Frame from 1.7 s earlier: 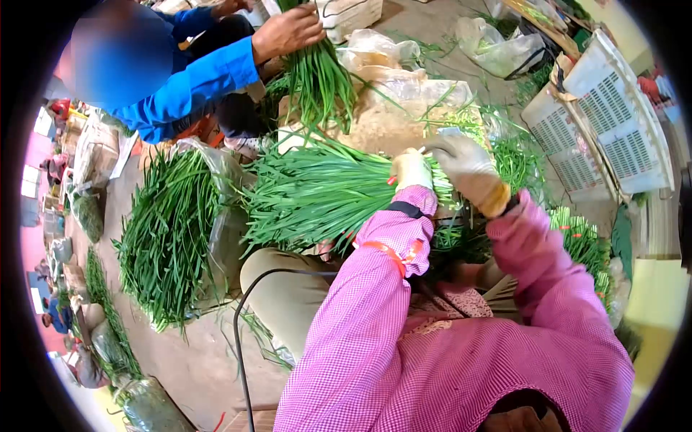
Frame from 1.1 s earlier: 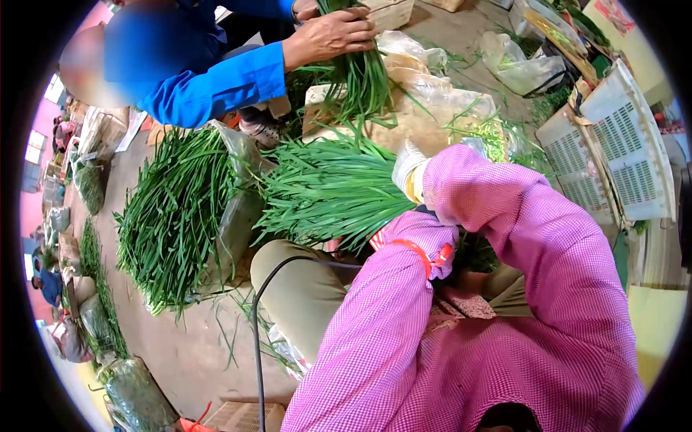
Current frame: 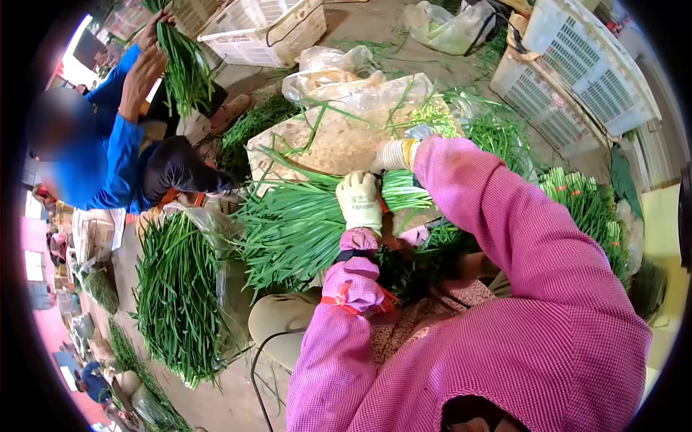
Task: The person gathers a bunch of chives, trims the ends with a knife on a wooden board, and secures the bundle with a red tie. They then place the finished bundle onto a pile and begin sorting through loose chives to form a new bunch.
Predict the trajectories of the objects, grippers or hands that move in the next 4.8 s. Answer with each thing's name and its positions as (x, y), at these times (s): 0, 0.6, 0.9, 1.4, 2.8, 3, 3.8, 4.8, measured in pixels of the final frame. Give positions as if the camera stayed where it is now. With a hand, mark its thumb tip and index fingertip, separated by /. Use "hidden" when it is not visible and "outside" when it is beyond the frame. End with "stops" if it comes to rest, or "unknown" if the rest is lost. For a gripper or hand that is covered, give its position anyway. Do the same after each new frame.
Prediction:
chive bundle with red tie: (322, 214) (329, 205) (340, 200) (338, 201) (337, 198) (344, 200) (391, 196) (454, 307)
cleaver with black handle: (419, 133) (434, 159) (430, 158) (445, 148) (419, 162) (460, 160) hidden hidden
left hand: (376, 178)/(373, 177) (404, 196)/(380, 150) (413, 201)/(398, 146) (411, 197)/(392, 158) (410, 193)/(395, 160) (408, 206)/(391, 147) (410, 166)/(405, 130) (457, 289)/(464, 246)
right hand: (375, 171)/(374, 169) (451, 187)/(463, 163) (451, 197)/(455, 173) (453, 187)/(455, 174) (426, 194)/(433, 196) (466, 183)/(469, 179) (493, 120)/(491, 88) (565, 48)/(562, 41)

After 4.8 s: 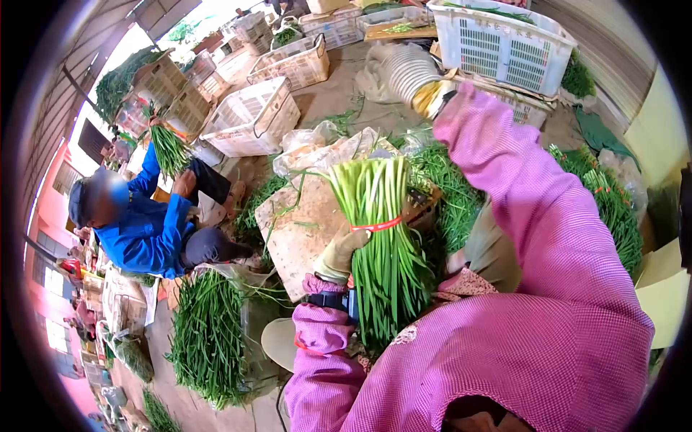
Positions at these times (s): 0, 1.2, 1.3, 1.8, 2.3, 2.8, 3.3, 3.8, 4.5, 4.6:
chive bundle with red tie: (382, 254) (367, 262) (366, 262) (363, 261) (335, 243) (303, 245) (273, 246) (304, 232) (400, 224) (401, 223)
left hand: (364, 230)/(379, 213) (321, 243)/(341, 222) (321, 247)/(342, 222) (320, 246)/(339, 226) (273, 221)/(291, 202) unknown
right hand: (366, 70)/(372, 65) (358, 209)/(355, 194) (360, 208)/(359, 199) (359, 113)/(365, 91) (343, 144)/(338, 118) (452, 220)/(451, 215) (362, 238)/(354, 222) (358, 242)/(348, 173) (421, 193)/(398, 187) (422, 192)/(399, 185)

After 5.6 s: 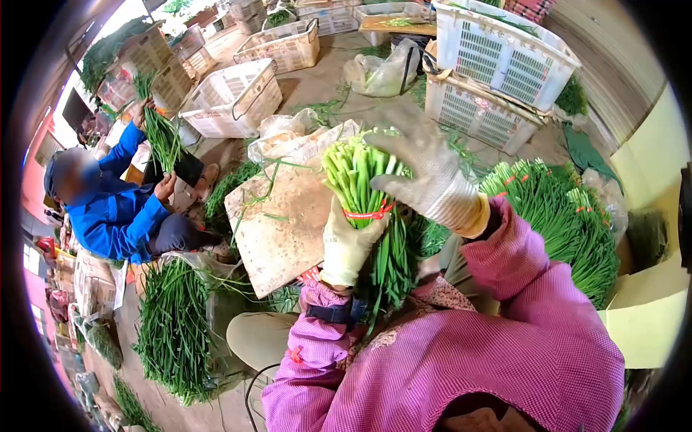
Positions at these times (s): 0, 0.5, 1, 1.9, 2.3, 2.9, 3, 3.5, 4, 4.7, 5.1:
chive bundle with red tie: (378, 227) (372, 234) (369, 237) (365, 254) (366, 257) (366, 259) (365, 258) (367, 248) (360, 246) (536, 166) (639, 145)
left hand: (384, 212)/(358, 187) (381, 223)/(352, 197) (378, 237)/(352, 212) (366, 261)/(347, 233) (361, 268)/(352, 237) (355, 264)/(355, 239) (356, 259)/(351, 234) (370, 247)/(351, 225) (367, 248)/(351, 225) (479, 221)/(454, 156) (366, 224)/(356, 199)
right hand: (384, 172)/(383, 130) (376, 171)/(377, 155) outside (384, 184)/(369, 168) (372, 192)/(374, 185) (372, 134)/(371, 126) (370, 145)/(370, 134) (371, 189)/(377, 183) (394, 177)/(387, 156) (602, 158)/(575, 113) (640, 169)/(648, 154)

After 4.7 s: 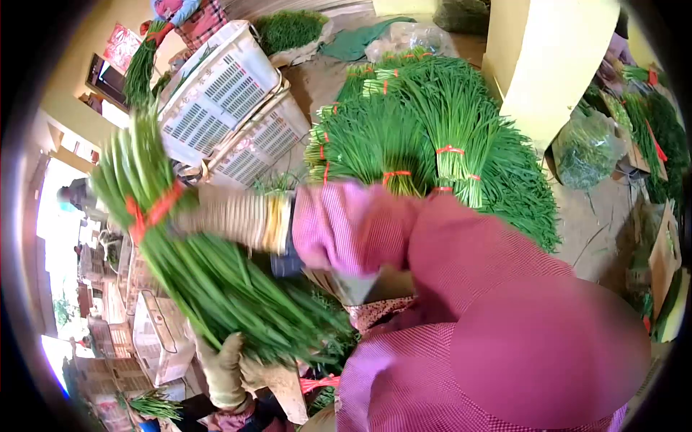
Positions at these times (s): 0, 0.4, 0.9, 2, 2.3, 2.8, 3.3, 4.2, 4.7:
chive bundle with red tie: (200, 265) (269, 32) (420, 121) hidden hidden hidden hidden hidden hidden
red tie strip: hidden hidden hidden hidden (311, 400) (279, 413) (236, 381) (235, 395) (235, 395)
left hand: (234, 332)/(197, 306) (247, 361)/(233, 350) (266, 391)/(259, 383) (301, 392)/(310, 389) (307, 378)/(312, 375) (269, 402)/(271, 388) outside outside outside
right hand: (166, 232)/(158, 201) (300, 36)/(288, 14) (439, 140)/(419, 129) (329, 378)/(339, 371) (339, 382)/(339, 381) (304, 393)/(318, 392) (265, 373)/(269, 372) outside outside

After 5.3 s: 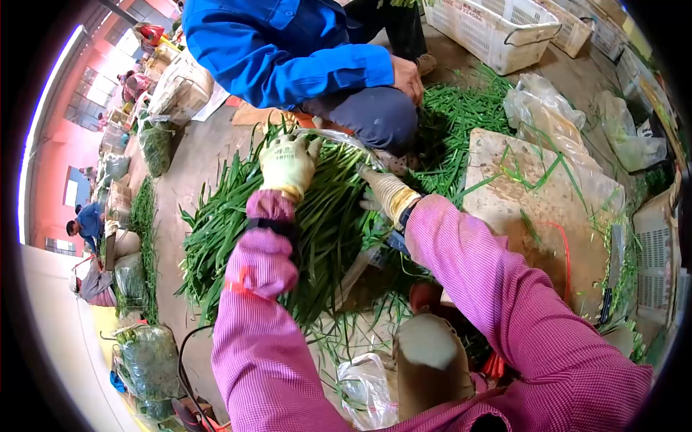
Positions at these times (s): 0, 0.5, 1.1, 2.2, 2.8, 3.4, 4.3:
red tie strip: (566, 254) (566, 254) (566, 254) (566, 254) (566, 254) (566, 254) (554, 163)
untied bunch of chives: (322, 200) (334, 197) (322, 207) (314, 219) (285, 224) (279, 349) (247, 411)
left hand: (320, 143)/(299, 144) (338, 150)/(315, 162) (331, 180)/(318, 156) (327, 197)/(301, 155) (337, 214)/(319, 178) (253, 354)/(304, 312) (254, 413)/(269, 378)
right hand: (359, 164)/(370, 175) (354, 157)/(369, 170) (349, 193)/(355, 182) (361, 203)/(379, 174) (332, 159)/(335, 164) (310, 406)/(302, 383) (561, 201)/(555, 206)

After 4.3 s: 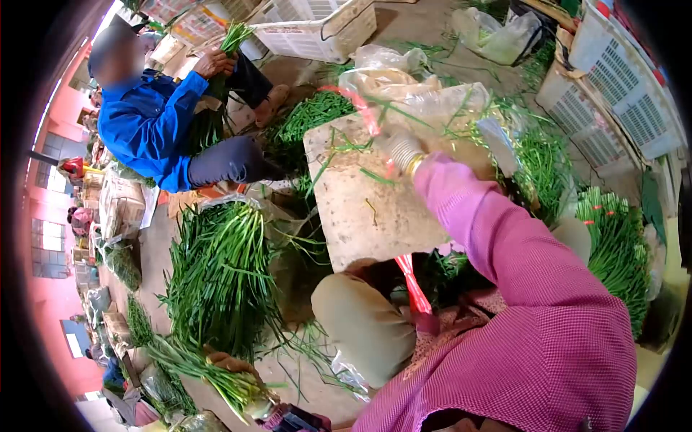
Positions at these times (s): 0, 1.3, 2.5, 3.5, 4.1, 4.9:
red tie strip: (368, 117) (424, 168) stops
untied bunch of chives: (200, 369) (159, 407) (399, 309) (398, 166) (444, 350) (304, 348)
left hand: (205, 371)/(204, 344) (183, 416)/(181, 403) (451, 355)/(421, 326) (438, 263)/(407, 235) (369, 334)/(395, 299) (196, 350)/(200, 342)
right hand: (375, 144)/(381, 149) (429, 162)/(429, 170) (438, 370)/(395, 333) (396, 209)/(394, 186) (421, 317)/(382, 314) (481, 421)/(458, 407)

